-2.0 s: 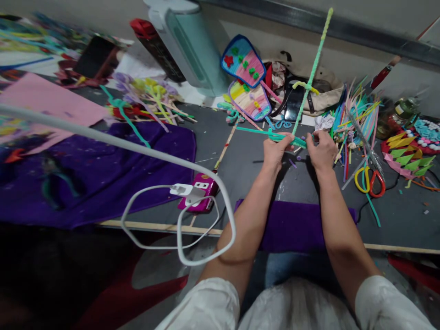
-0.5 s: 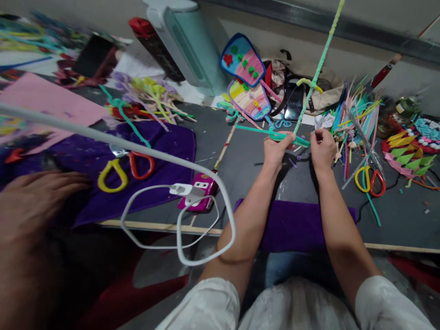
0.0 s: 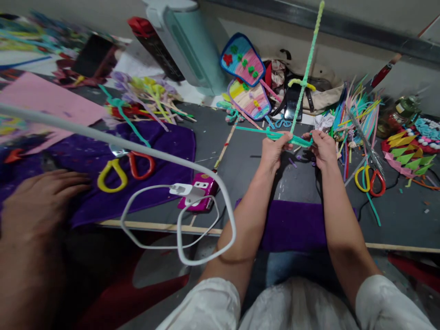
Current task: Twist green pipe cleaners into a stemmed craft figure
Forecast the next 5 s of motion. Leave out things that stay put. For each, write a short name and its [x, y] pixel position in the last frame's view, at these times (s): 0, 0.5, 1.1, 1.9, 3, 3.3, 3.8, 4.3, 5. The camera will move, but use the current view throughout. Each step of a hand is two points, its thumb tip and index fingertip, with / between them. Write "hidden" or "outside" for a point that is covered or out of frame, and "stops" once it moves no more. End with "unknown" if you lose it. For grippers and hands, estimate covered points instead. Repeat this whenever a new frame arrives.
green pipe cleaner figure with long stem: [298, 107] [302, 107] [302, 108] [297, 107] [312, 110] [300, 109] [294, 106] [298, 110] [293, 109]
left hand: [293, 134]/[289, 135] [294, 134]/[290, 136] [295, 133]/[291, 135] [292, 132]/[289, 135] [302, 137]/[298, 139] [292, 137]/[289, 137] [290, 138]/[284, 138] stops
right hand: [312, 128]/[309, 134] [308, 134]/[315, 130] [312, 133]/[311, 138] [310, 131]/[312, 134] [316, 136]/[315, 136] [311, 135]/[312, 140] [310, 133]/[312, 138] [312, 132]/[315, 142] [309, 133]/[309, 135]

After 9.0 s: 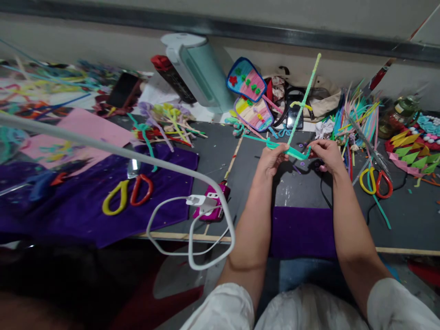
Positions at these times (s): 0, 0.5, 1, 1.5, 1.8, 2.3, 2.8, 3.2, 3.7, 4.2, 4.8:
green pipe cleaner figure with long stem: [296, 123] [296, 123] [296, 123] [286, 115] [286, 112] [288, 112] [290, 114] [294, 116] [303, 119] [323, 130] [323, 136]
left hand: [290, 147]/[286, 147] [290, 147]/[285, 147] [289, 146]/[286, 147] [287, 141]/[284, 142] [288, 141]/[287, 142] [293, 141]/[290, 141] [293, 142]/[291, 142] [294, 143]/[293, 144] [300, 147]/[298, 147] [302, 160]/[302, 159] [305, 164]/[304, 162]
right hand: [309, 145]/[309, 148] [308, 145]/[309, 148] [309, 144]/[309, 147] [309, 136]/[308, 143] [302, 142]/[307, 147] [306, 138]/[308, 144] [309, 139]/[312, 142] [313, 136]/[314, 140] [322, 133]/[319, 135] unknown

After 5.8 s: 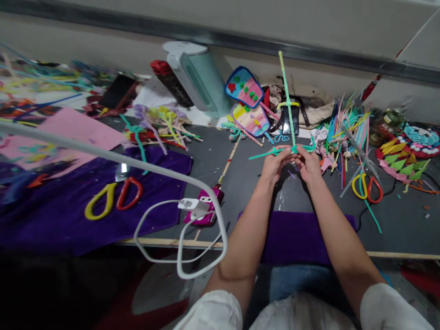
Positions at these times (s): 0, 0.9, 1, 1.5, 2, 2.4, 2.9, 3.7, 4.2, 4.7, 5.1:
green pipe cleaner figure with long stem: [291, 120] [305, 121] [305, 121] [306, 120] [302, 118] [286, 119] [281, 121] [301, 120] [303, 119] [302, 121] [302, 123]
left hand: [292, 149]/[289, 148] [287, 145]/[283, 147] [287, 145]/[282, 147] [284, 145]/[282, 148] [280, 147]/[280, 150] [281, 145]/[278, 149] [283, 145]/[280, 148] [284, 145]/[281, 149] [288, 149]/[282, 149] stops

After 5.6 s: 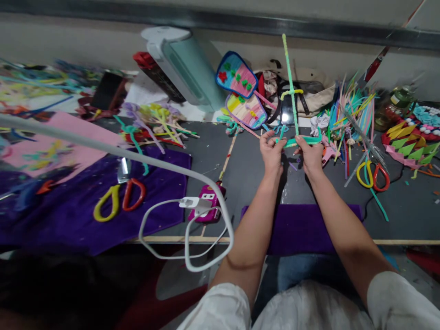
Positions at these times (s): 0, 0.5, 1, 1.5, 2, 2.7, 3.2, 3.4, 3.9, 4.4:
left hand: [287, 137]/[274, 134] [278, 133]/[272, 142] [275, 134]/[274, 138] [278, 135]/[275, 140] [278, 138]/[277, 140] [281, 136]/[274, 133] [284, 138]/[282, 133] [282, 136]/[279, 138] [275, 133]/[272, 139] [276, 134]/[272, 140]

